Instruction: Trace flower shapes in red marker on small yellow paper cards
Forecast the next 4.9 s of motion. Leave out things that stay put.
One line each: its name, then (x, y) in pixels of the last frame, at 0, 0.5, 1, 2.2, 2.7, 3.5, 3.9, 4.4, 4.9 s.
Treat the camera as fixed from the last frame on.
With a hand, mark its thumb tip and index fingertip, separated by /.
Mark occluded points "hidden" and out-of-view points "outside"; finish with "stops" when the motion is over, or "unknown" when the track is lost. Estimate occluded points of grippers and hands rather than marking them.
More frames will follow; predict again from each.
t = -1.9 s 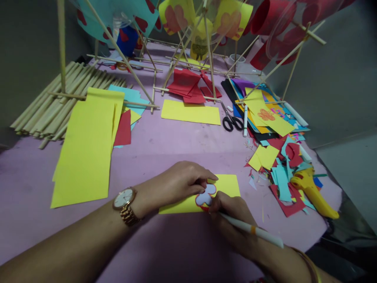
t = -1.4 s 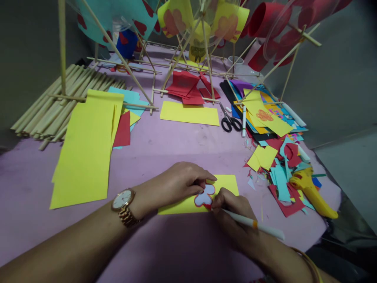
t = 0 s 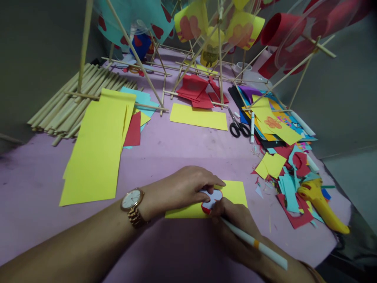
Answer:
white marker with red tip: (244, 236) (252, 235) (245, 234) (241, 227) (238, 228) (243, 228) (245, 226) (252, 221) (270, 223)
right hand: (218, 217)/(218, 225) (222, 215)/(224, 226) (217, 212)/(216, 221) (213, 207)/(212, 214) (212, 207)/(210, 215) (215, 205)/(216, 215) (216, 205)/(215, 213) (221, 205)/(222, 214) (238, 203)/(240, 211)

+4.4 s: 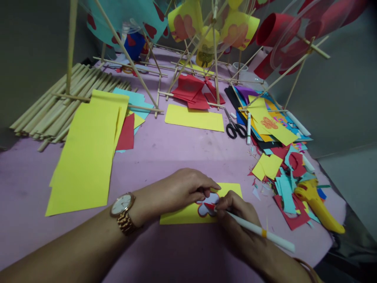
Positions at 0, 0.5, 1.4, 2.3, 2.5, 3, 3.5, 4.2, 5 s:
white marker with red tip: (249, 226) (268, 227) (254, 226) (259, 221) (265, 216) (252, 212) (236, 224) (261, 213) (259, 217)
pale lavender flower-shaped stencil: (208, 203) (207, 203) hidden (205, 202) (204, 199) (200, 192) (201, 194) (201, 192) (156, 150)
right hand: (218, 210)/(219, 219) (235, 207)/(237, 215) (227, 210)/(229, 219) (233, 206)/(234, 212) (237, 199)/(236, 204) (234, 196)/(228, 197) (220, 224)/(223, 215) (239, 198)/(239, 198) (237, 200)/(236, 201)

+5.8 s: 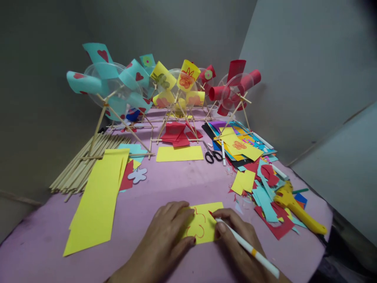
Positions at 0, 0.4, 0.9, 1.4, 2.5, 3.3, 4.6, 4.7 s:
white marker with red tip: (244, 243) (237, 245) (229, 247) (235, 252) (233, 253) (234, 252) (240, 251) (240, 254)
left hand: (189, 236)/(196, 213) (196, 237)/(201, 218) (195, 234)/(200, 218) (194, 237)/(200, 217) (196, 235)/(200, 218) (195, 234)/(200, 217) (193, 249)/(199, 217) (194, 247)/(199, 217)
right hand: (218, 222)/(212, 223) (214, 232)/(216, 237) (211, 236)/(214, 242) (212, 235)/(212, 241) (210, 236)/(211, 242) (213, 233)/(213, 241) (216, 234)/(217, 241) (215, 238)/(216, 244)

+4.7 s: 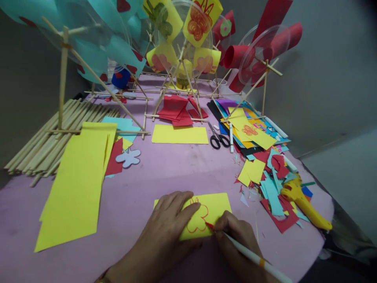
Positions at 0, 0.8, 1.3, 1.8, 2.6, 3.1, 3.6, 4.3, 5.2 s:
white marker with red tip: (247, 252) (238, 259) (239, 260) (241, 261) (246, 257) (248, 255) (249, 254) (244, 252) (245, 255)
right hand: (218, 231)/(220, 239) (208, 238)/(209, 247) (212, 238)/(214, 249) (214, 239)/(216, 250) (217, 240)/(219, 247) (218, 235)/(220, 244) (219, 232)/(220, 240) (216, 230)/(217, 237) (215, 233)/(215, 242)

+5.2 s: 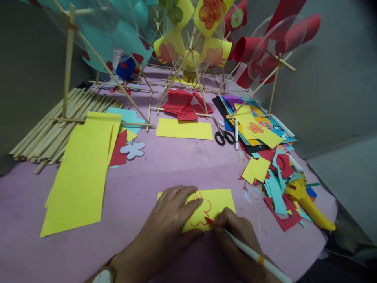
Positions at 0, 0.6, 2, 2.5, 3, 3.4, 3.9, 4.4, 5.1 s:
white marker with red tip: (247, 250) (246, 254) (248, 257) (245, 254) (243, 253) (242, 254) (240, 253) (246, 254) (230, 252)
left hand: (201, 227)/(204, 204) (202, 229)/(203, 204) (200, 230)/(204, 204) (200, 230)/(203, 203) (198, 228)/(203, 203) (196, 227)/(204, 203) (198, 227)/(204, 203) (189, 228)/(196, 206) (188, 227)/(190, 212)
right hand: (218, 227)/(218, 235) (217, 235)/(219, 244) (219, 233)/(218, 245) (217, 232)/(217, 244) (213, 232)/(216, 242) (213, 231)/(213, 241) (212, 232)/(212, 241) (212, 233)/(217, 241) (204, 228)/(204, 236)

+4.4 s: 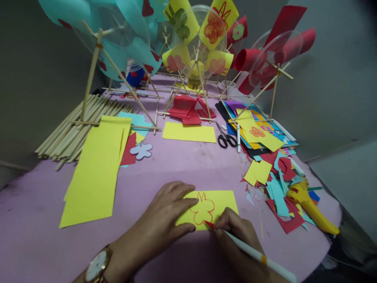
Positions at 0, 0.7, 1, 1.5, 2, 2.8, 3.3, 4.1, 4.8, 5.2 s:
white marker with red tip: (249, 250) (233, 248) (232, 248) (231, 248) (230, 248) (230, 251) (233, 252) (237, 253) (239, 253) (241, 252)
left hand: (194, 226)/(201, 205) (193, 225)/(195, 210) stops
right hand: (216, 230)/(221, 238) (208, 226)/(208, 233) (209, 228)/(207, 231) (208, 227)/(205, 232) (207, 228)/(205, 234) (207, 233)/(206, 239) (207, 235)/(210, 242) (209, 236)/(212, 244) (211, 238)/(215, 244) (212, 232)/(216, 242)

